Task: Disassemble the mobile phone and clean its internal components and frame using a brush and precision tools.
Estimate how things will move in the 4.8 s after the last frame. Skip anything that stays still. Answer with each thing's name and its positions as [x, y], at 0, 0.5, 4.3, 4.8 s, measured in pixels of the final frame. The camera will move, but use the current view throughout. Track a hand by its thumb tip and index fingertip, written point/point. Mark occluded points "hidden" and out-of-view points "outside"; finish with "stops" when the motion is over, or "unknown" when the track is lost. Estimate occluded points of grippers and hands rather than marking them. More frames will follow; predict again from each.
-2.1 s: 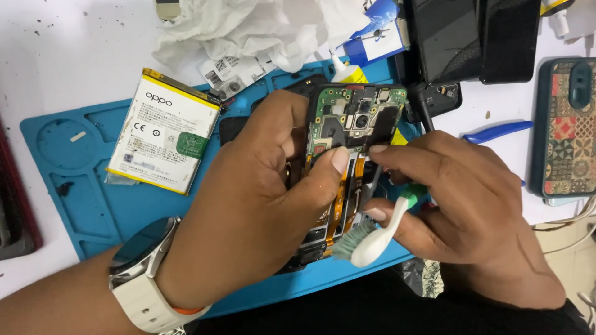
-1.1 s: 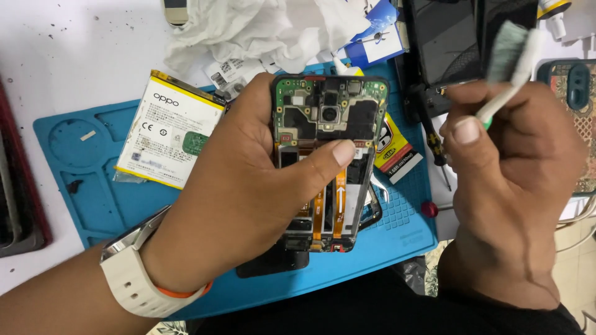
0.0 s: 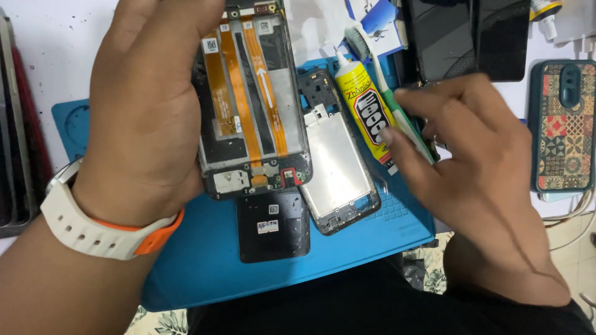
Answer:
opened phone body with green circuit board: [247, 82] [208, 72] hidden [226, 67]
green and white toothbrush: [389, 98] [367, 98] stops
white and yellow Oppo battery: hidden hidden [174, 134] [417, 59]
left hand: outside outside/[145, 23] unknown
right hand: [387, 130]/[401, 98] [351, 145]/[363, 147] [194, 143]/[180, 42] [442, 47]/[446, 18]

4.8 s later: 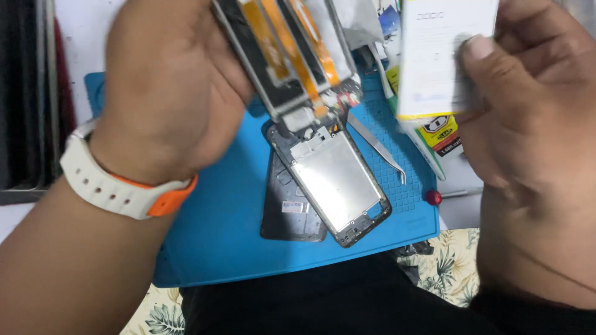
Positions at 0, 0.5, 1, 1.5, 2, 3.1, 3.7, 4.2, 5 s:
opened phone body with green circuit board: [279, 37] [325, 38] [344, 44] [362, 36] [368, 51] [352, 84] [359, 92] [291, 76] [230, 132]
white and yellow Oppo battery: [445, 51] [438, 34] [392, 92] [366, 104] [367, 108] [348, 135] [349, 142] [286, 122] [232, 153]
left hand: outside outside [303, 13]/[353, 6] [348, 55]/[349, 1] [360, 97]/outside [350, 74]/[364, 43] [353, 76]/[366, 40] [286, 34]/[277, 3] [224, 96]/[174, 39]
right hand: [470, 41]/[476, 14] [470, 48]/outside [415, 99]/[429, 67] [386, 114]/[402, 67] [398, 99]/[426, 61] [383, 117]/[373, 82] [380, 129]/[367, 86] [458, 98]/[512, 20] [414, 130]/[425, 109]

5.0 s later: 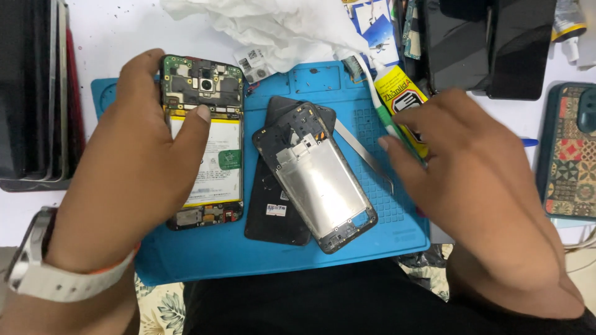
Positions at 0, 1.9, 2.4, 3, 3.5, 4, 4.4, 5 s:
opened phone body with green circuit board: [205, 140] [185, 94] stops
yellow E8000 glue tube: [406, 102] [397, 84] [371, 81] [371, 81] [371, 81] [371, 81] [371, 81] [379, 83]
crumpled white tissue: [275, 28] hidden [361, 91] [453, 80] [474, 53] outside stops
black phone midframe with silver plate: [315, 177] [315, 177] [315, 177] [318, 181] [318, 174] [358, 183] [328, 195] [309, 188]
left hand: [198, 107]/[159, 54] [281, 69]/[321, 43] [336, 106]/[359, 109] [241, 132]/[270, 133] [278, 108]/[301, 104] [305, 98]/[319, 90] [297, 113]/[322, 109] [270, 91]/[283, 82]
right hand: [390, 142]/[401, 122] [410, 93]/[416, 66] [347, 130]/[380, 59] [499, 58]/[499, 45] [493, 64]/[511, 18] [384, 124]/[382, 104] [399, 113]/[398, 104] [382, 121]/[404, 70]

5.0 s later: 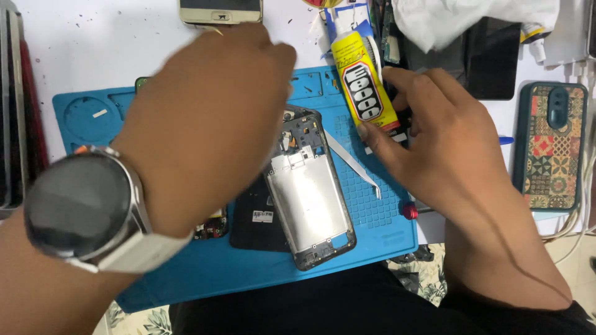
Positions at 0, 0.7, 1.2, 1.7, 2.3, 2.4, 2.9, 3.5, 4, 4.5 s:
yellow E8000 glue tube: [363, 88] [329, 100] stops
curved metal tweezers: [352, 162] [352, 162] [352, 162] [330, 137] [373, 101] [390, 91] [361, 95] [358, 90] [362, 89] [375, 89]
small blue-edged white parts packet: [349, 20] [349, 20] [353, 46] [299, 33] [199, 46] hidden [195, 9] hidden hidden [176, 67]
left hand: [251, 99]/[264, 89] [307, 73]/[329, 50] [333, 23]/[340, 25] [256, 12]/[231, 23] [239, 39]/[249, 37] [251, 54]/[251, 63] [204, 0]/[169, 28] [223, 45]/[198, 14] [232, 74]/[220, 56] [265, 62]/[239, 84]
right hand: [367, 126]/[386, 74] [374, 111]/[379, 92] [400, 93]/[399, 83] [348, 152]/[357, 154] [391, 123]/[396, 108] [408, 115]/[412, 101] [355, 117]/[395, 129] [345, 115]/[362, 79] [347, 105]/[364, 86] [348, 105]/[353, 87]

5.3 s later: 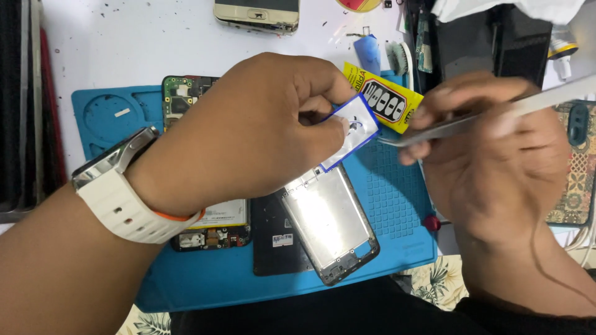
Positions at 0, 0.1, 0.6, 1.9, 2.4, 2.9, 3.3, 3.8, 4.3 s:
curved metal tweezers: [489, 115] [484, 125] [474, 121] [497, 170] [524, 116] [459, 119] [490, 132] [491, 133] [466, 170]
small blue-edged white parts packet: [349, 130] [355, 131] [357, 136] [388, 154] [396, 130] [374, 139] [369, 120] [356, 120] [355, 117]
left hand: [347, 121]/[344, 134] [343, 117]/[340, 141] [343, 125]/[339, 126] [368, 142]/[365, 146] [369, 125]/[373, 115] [368, 141]/[347, 147] [363, 129]/[365, 128] [360, 126]/[369, 110] [363, 116]/[377, 105]
right hand: [489, 117]/[444, 105] [444, 126]/[431, 118] [403, 135]/[432, 112] [406, 135]/[414, 154] [471, 113]/[470, 86] [400, 137]/[397, 139] [532, 120]/[453, 110] [421, 142]/[452, 117] [398, 159]/[421, 143]

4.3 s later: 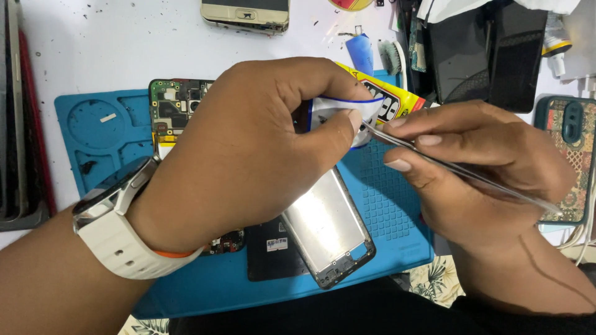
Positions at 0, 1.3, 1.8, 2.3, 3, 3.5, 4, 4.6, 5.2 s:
curved metal tweezers: [461, 171] [458, 169] [476, 153] [458, 179] [469, 148] [468, 149] [431, 175] [466, 244] [467, 104]
small blue-edged white parts packet: [346, 119] [349, 131] [355, 134] [351, 137] [368, 127] [374, 139] [386, 130] [411, 167] [381, 135]
left hand: [355, 118]/[370, 106] [352, 129]/[355, 118] [356, 119]/[365, 116] [365, 128]/[376, 127] [363, 121]/[358, 115] [352, 139]/[334, 153] [359, 131]/[321, 163] [332, 101]/[336, 131] [263, 9]/[249, 22]
right hand: [393, 161]/[415, 144] [390, 153]/[415, 146] [402, 142]/[430, 139] [369, 146]/[403, 151] [389, 138]/[395, 138] [386, 133]/[385, 131] [375, 141]/[383, 129] [399, 161]/[404, 176] [387, 143]/[376, 131]

